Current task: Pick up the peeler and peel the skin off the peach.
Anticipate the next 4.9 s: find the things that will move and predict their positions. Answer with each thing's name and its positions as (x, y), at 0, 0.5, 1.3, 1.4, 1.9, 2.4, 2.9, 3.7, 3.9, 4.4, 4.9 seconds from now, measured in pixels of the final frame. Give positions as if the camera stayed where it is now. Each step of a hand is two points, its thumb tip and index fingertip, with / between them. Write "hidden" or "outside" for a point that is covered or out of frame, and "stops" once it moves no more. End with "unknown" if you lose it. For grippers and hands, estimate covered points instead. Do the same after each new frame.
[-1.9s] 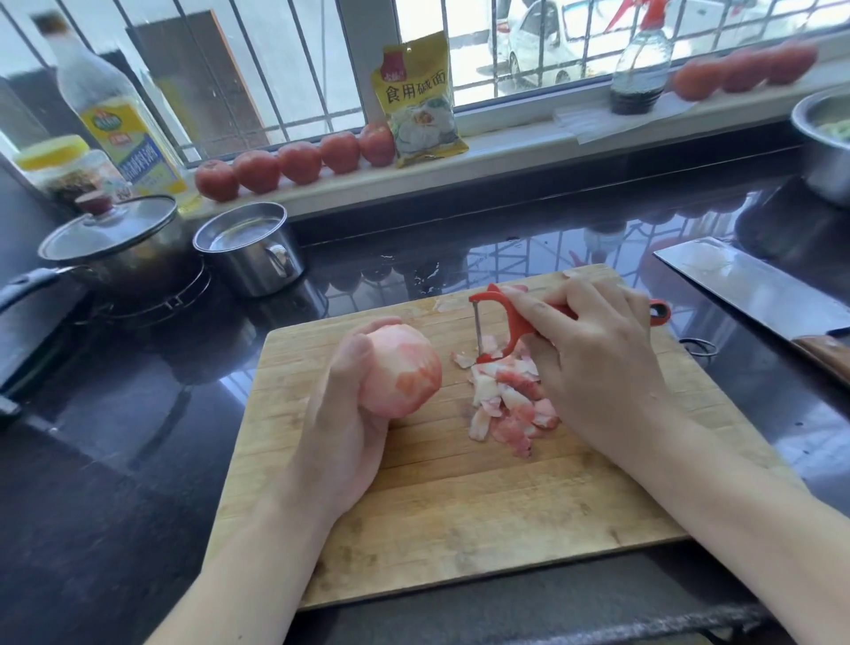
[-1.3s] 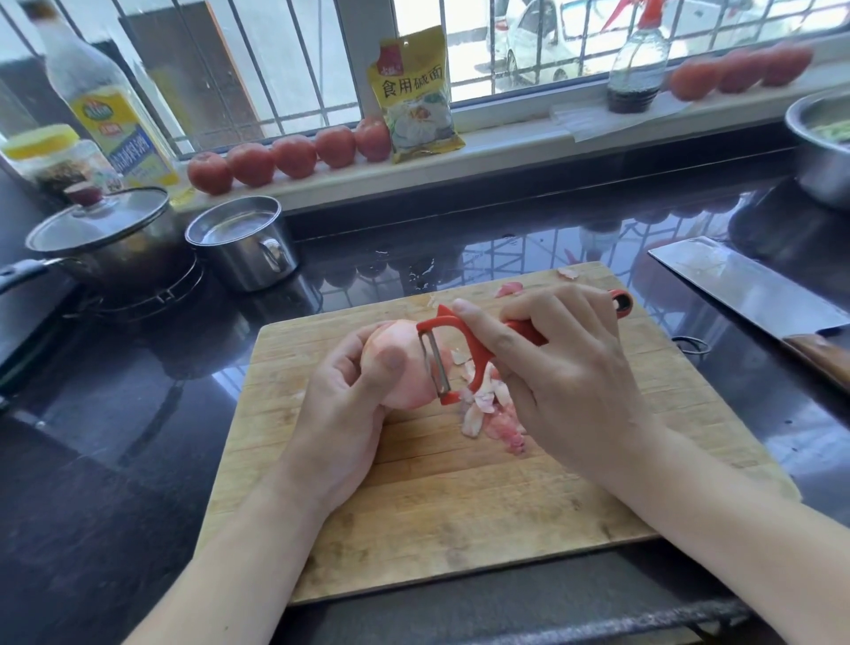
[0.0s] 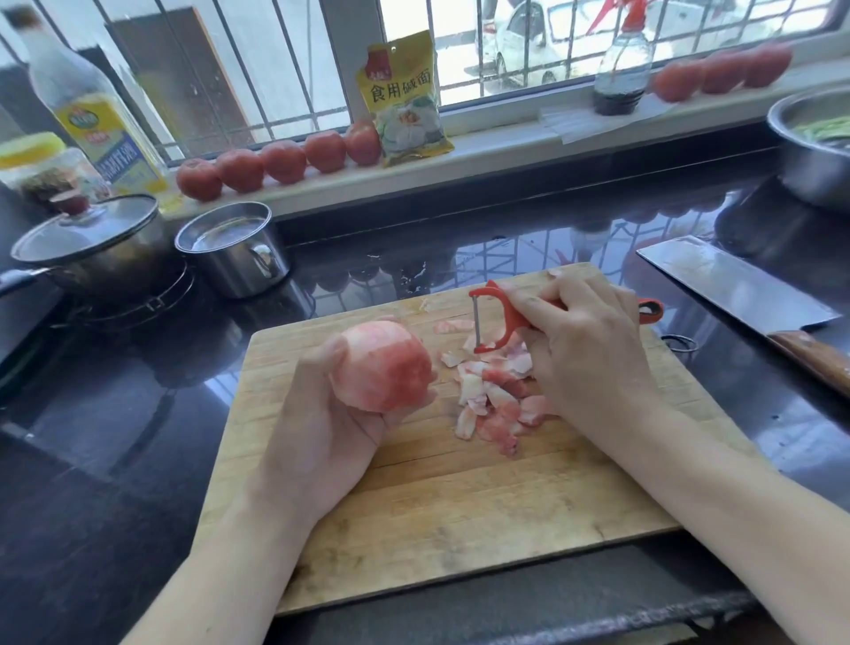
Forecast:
pink peach: (381, 366) (396, 370) (388, 364) (390, 363) (391, 364) (379, 354) (387, 354) (389, 363) (384, 365) (367, 353) (385, 356)
red peeler: (558, 313) (501, 347) (505, 345) (497, 352) (520, 337) (549, 328) (530, 332) (505, 343) (507, 343) (539, 338) (501, 345)
left hand: (363, 335)/(403, 324) (373, 343)/(403, 321) (363, 315)/(389, 336) (374, 322)/(388, 332) (377, 337)/(385, 333) (349, 328)/(394, 331) (368, 323)/(401, 326) (411, 357)/(402, 323) (401, 360)/(396, 322) (359, 331)/(374, 328) (395, 340)/(407, 329)
right hand: (527, 319)/(505, 285) (481, 344)/(457, 309) (484, 341)/(462, 303) (475, 354)/(451, 312) (504, 347)/(477, 303) (521, 329)/(505, 292) (506, 340)/(487, 306) (480, 345)/(460, 302) (485, 345)/(461, 305) (510, 350)/(492, 305) (485, 347)/(459, 307)

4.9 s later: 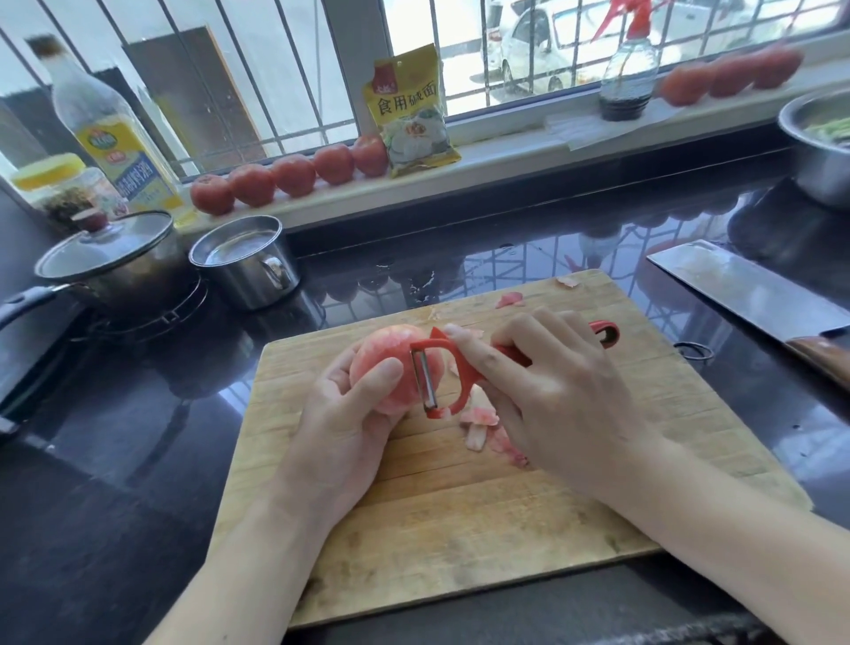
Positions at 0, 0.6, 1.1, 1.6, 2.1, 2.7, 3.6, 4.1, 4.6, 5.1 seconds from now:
pink peach: (394, 368) (393, 370) (404, 369) (404, 370) (412, 377) (428, 385) (413, 409) (410, 414) stops
red peeler: (510, 355) (526, 342) (526, 336) (560, 323) (544, 328) (525, 345) (543, 334) (522, 321) (507, 361) (512, 385)
left hand: (404, 352)/(416, 340) (394, 348)/(419, 342) (396, 350)/(432, 337) (394, 349)/(421, 335) (399, 357)/(421, 345) (442, 399)/(432, 348) (438, 457)/(410, 378) (425, 439)/(410, 374) (434, 442)/(413, 379) (434, 439)/(411, 380)
right hand: (494, 357)/(467, 319) (507, 350)/(483, 311) (507, 342)/(484, 302) (533, 336)/(508, 304) (523, 339)/(491, 310) (514, 348)/(473, 333) (540, 344)/(509, 341) (507, 316)/(482, 313) (477, 353)/(452, 341) (466, 372)/(445, 367)

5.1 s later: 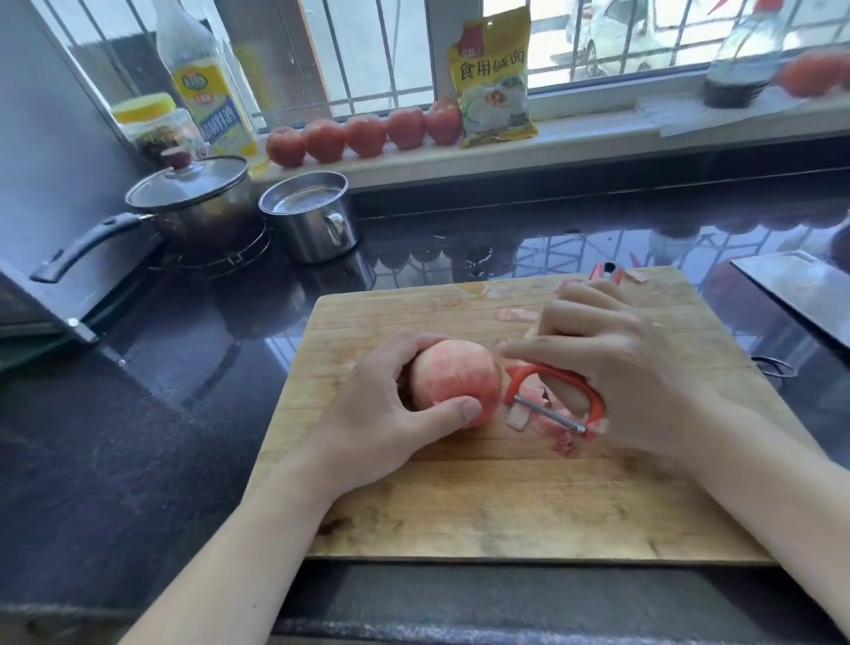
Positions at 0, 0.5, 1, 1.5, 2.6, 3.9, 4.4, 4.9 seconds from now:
red peeler: (568, 368) (547, 312) (639, 297) (549, 323) (601, 294) (584, 345) (662, 317) (569, 357)
left hand: (481, 408)/(463, 348) (484, 411)/(456, 355) (481, 421)/(455, 353) (483, 424)/(455, 359) (458, 428)/(469, 341) (489, 447)/(477, 349) (478, 444)/(453, 355) (475, 444)/(462, 361)
right hand: (522, 348)/(500, 341) (522, 350)/(508, 314) (639, 332)/(597, 309) (542, 336)/(514, 318) (611, 317)/(575, 311) (572, 375)/(552, 364) (669, 351)/(626, 335) (558, 379)/(543, 363)

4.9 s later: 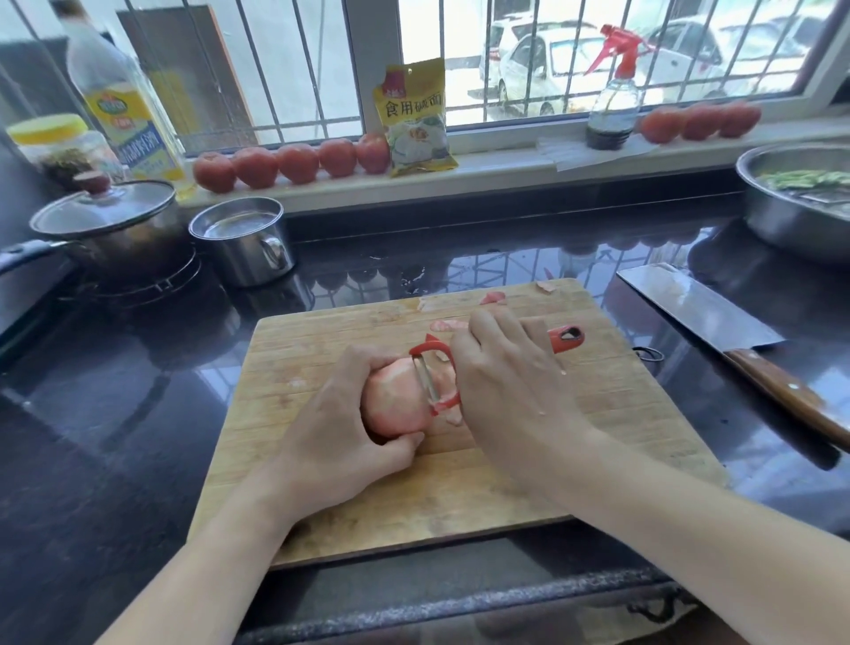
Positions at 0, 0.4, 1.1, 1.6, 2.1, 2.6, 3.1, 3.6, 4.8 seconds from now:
pink peach: (402, 396) (385, 374) (391, 390) (378, 387) (366, 371) (352, 367) (378, 381) (358, 364) (374, 368)
red peeler: (493, 356) (544, 323) (494, 337) (492, 321) (502, 325) (509, 338) (479, 313) (548, 310) (573, 310)
left hand: (419, 440)/(403, 367) (415, 415)/(391, 348) (418, 418)/(404, 365) (396, 414)/(392, 356) (388, 415)/(370, 330) (388, 406)/(350, 336) (420, 429)/(389, 347) (396, 410)/(369, 329) (394, 422)/(379, 339)
right hand: (485, 376)/(472, 364) (539, 340)/(511, 332) (470, 350)/(446, 314) (482, 340)/(459, 312) (471, 350)/(476, 329) (485, 381)/(484, 363) (471, 322)/(452, 327) (538, 320)/(511, 317) (560, 326)/(534, 319)

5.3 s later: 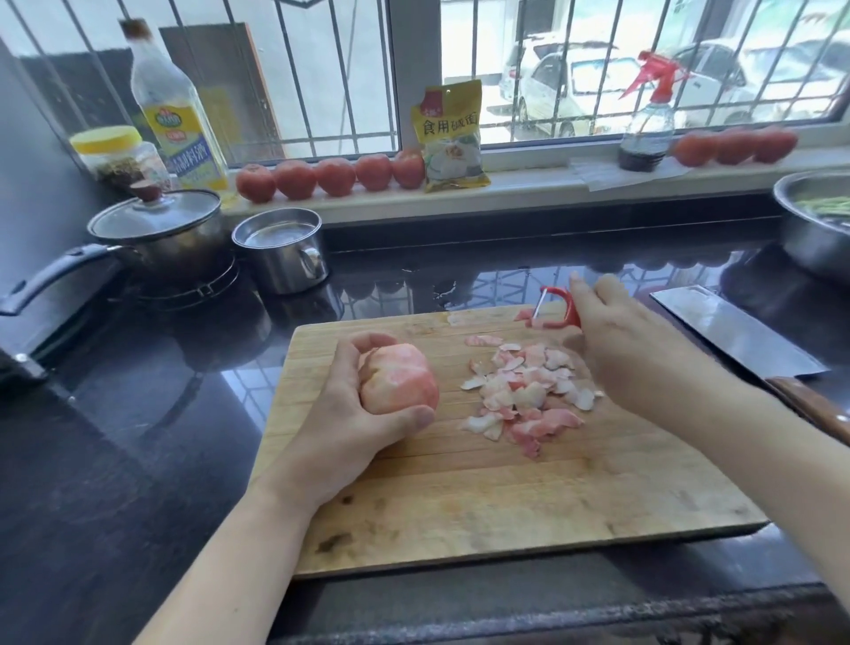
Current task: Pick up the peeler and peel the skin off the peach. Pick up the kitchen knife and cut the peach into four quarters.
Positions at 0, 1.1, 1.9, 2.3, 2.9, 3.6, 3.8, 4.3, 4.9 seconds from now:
pink peach: (398, 382) (377, 365) (343, 356) (362, 360) (494, 402) (411, 424) (405, 423) (401, 425) (396, 427)
red peeler: (574, 313) (625, 290) (476, 278) (485, 282) stops
cleaver with wooden handle: (752, 346) (752, 346) (752, 346) (752, 346) (750, 339) (486, 371) (477, 398) (466, 407) (445, 409)
left hand: (434, 421)/(403, 340) (410, 384)/(378, 324) (370, 360)/(334, 321) (397, 369)/(360, 321) (513, 452)/(520, 362) (402, 401)/(395, 384) (393, 393)/(388, 388) (388, 391)/(388, 394) (383, 396)/(392, 386)
right hand: (573, 334)/(572, 283) (610, 296)/(622, 330) (488, 278)/(462, 276) (563, 286)/(554, 284) (747, 372)/(767, 378) (523, 373)/(546, 413) (519, 402)/(548, 448) (491, 406)/(525, 445) (480, 421)/(509, 444)

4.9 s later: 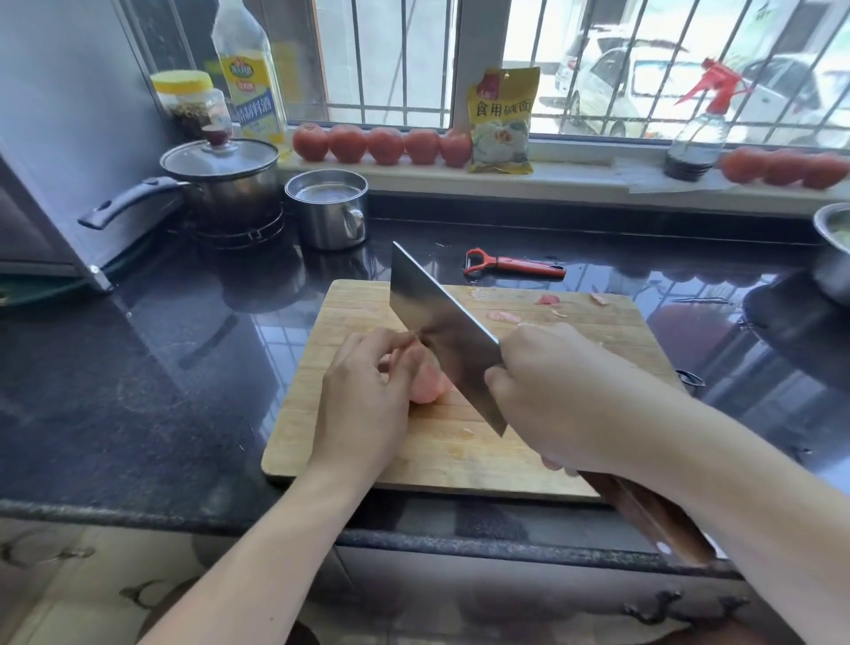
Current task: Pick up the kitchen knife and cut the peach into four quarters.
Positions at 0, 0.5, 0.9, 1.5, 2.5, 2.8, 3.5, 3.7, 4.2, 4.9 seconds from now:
pink peach: (420, 372) (417, 361) (397, 350) (387, 341) (413, 320) (407, 337) (422, 343) (419, 344) (386, 358) (357, 329)
cleaver with wooden handle: (469, 356) (456, 335) (405, 310) (400, 306) (437, 287) (421, 295) (434, 319) (434, 318) (515, 284) (616, 291)
peach half: hidden hidden hidden hidden hidden hidden (462, 303) (462, 303) (462, 303) (506, 311)
left hand: (412, 344)/(421, 338) (421, 346)/(409, 330) (380, 319)/(387, 320) (400, 339)/(384, 314) (436, 335)/(420, 288) (423, 353)/(412, 312) (437, 362)/(423, 313) (443, 362)/(416, 319) (396, 391)/(379, 307) (511, 328)/(498, 295)
right hand: (497, 373)/(520, 392) (488, 342)/(489, 343) (428, 327)/(432, 321) (426, 330)/(429, 316) (463, 310)/(462, 299) (442, 343)/(438, 323) (463, 351)/(455, 341) (465, 349)/(456, 337) (527, 304)/(512, 289) (624, 316)/(615, 302)

